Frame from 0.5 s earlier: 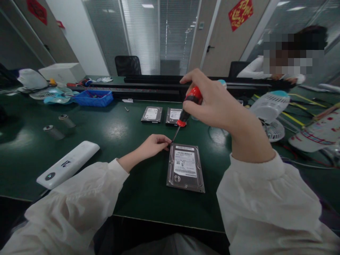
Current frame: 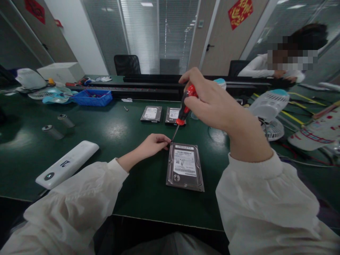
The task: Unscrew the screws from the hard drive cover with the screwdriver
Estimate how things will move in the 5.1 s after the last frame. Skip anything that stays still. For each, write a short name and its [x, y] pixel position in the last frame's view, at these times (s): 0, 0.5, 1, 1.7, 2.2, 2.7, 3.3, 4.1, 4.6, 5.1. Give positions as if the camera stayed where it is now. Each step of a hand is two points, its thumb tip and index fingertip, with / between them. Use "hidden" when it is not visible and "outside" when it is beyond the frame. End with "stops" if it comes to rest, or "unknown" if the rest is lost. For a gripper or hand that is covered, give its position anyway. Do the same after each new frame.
red and black screwdriver: [184, 111] [182, 113] [184, 113] [184, 113] [181, 115] [183, 114] [186, 115] [187, 115] [191, 117] [191, 118]
right hand: [179, 95]/[177, 89] [175, 96]/[176, 91] [172, 94]/[181, 94] [177, 99]/[181, 95] [170, 104]/[175, 95] [173, 100]/[178, 92] [175, 94]/[186, 97] [180, 93]/[190, 98] [186, 99]/[195, 96] [182, 99]/[195, 104]

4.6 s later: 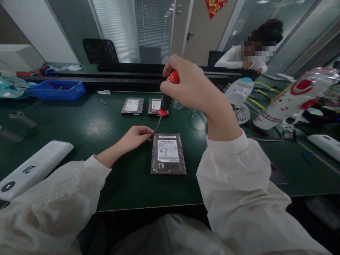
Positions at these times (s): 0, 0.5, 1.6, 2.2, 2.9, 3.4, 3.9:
red and black screwdriver: [166, 102] [166, 103] [202, 145] [206, 165] [193, 148] stops
hard drive with white label: [168, 152] [168, 152] [168, 152] [168, 152] [168, 152] [167, 152] [143, 140]
left hand: [153, 135]/[156, 135] [153, 136]/[155, 135] [151, 135]/[156, 135] [146, 132]/[151, 130] [139, 146]/[141, 135] [148, 140]/[157, 135] [119, 130]/[125, 123]
right hand: [161, 85]/[170, 81] [157, 85]/[171, 90] [201, 154]/[198, 146] [200, 165]/[196, 153] [187, 145]/[186, 140] [181, 149]/[181, 140] [154, 134]/[155, 126]

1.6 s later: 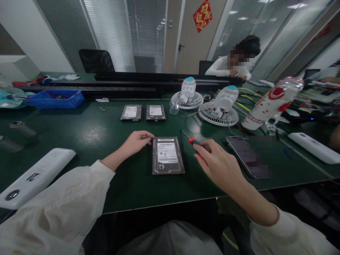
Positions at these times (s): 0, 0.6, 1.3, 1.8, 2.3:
red and black screwdriver: [198, 145] [201, 160] [190, 146] stops
hard drive with white label: [167, 154] [167, 154] [167, 154] [167, 154] [144, 144]
left hand: [151, 139]/[155, 139] [146, 137]/[150, 135] [141, 150]/[142, 139] [149, 144]/[157, 139] [122, 135]/[126, 128]
right hand: [197, 154]/[194, 147] [197, 163]/[193, 153] [185, 146]/[183, 142] [180, 150]/[179, 142] [154, 137]/[155, 130]

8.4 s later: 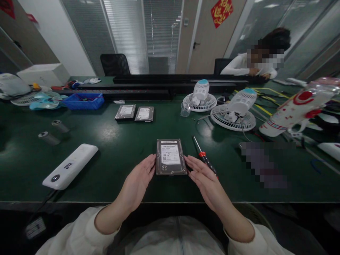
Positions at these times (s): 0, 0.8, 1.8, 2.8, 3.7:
red and black screwdriver: [205, 158] [205, 157] [182, 102] [190, 97] [186, 106]
left hand: [145, 160]/[154, 153] [145, 157]/[144, 165] [180, 164]/[175, 161] [181, 178]/[182, 155] [181, 179]/[179, 153]
right hand: [190, 167]/[188, 156] [202, 165]/[208, 162] [183, 90]/[194, 91] [188, 97]/[191, 77] [178, 107]/[183, 94]

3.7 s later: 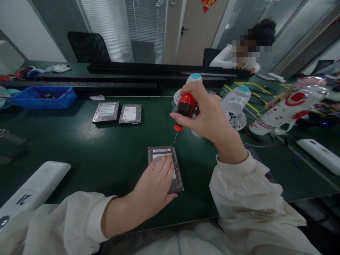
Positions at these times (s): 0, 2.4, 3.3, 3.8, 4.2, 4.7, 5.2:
red and black screwdriver: [182, 115] [187, 117] [187, 118] stops
left hand: [177, 193]/[173, 163] outside [190, 229]/[180, 234] [190, 227]/[178, 234] [189, 226]/[177, 235] stops
right hand: [171, 114]/[177, 98] [179, 104]/[180, 94] [180, 104]/[180, 90] [187, 108]/[177, 84] [188, 106]/[178, 77] [179, 104]/[183, 85] [186, 103]/[176, 86]

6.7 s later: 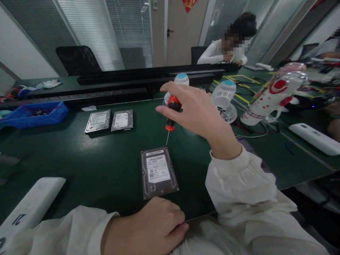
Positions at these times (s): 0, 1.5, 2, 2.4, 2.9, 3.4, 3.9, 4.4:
right hand: [161, 106]/[160, 91] [168, 114]/[163, 102] [162, 106]/[154, 92] [156, 108]/[158, 94] [163, 104]/[158, 88] [161, 107]/[163, 98] [162, 104]/[158, 100] [169, 107]/[154, 94]

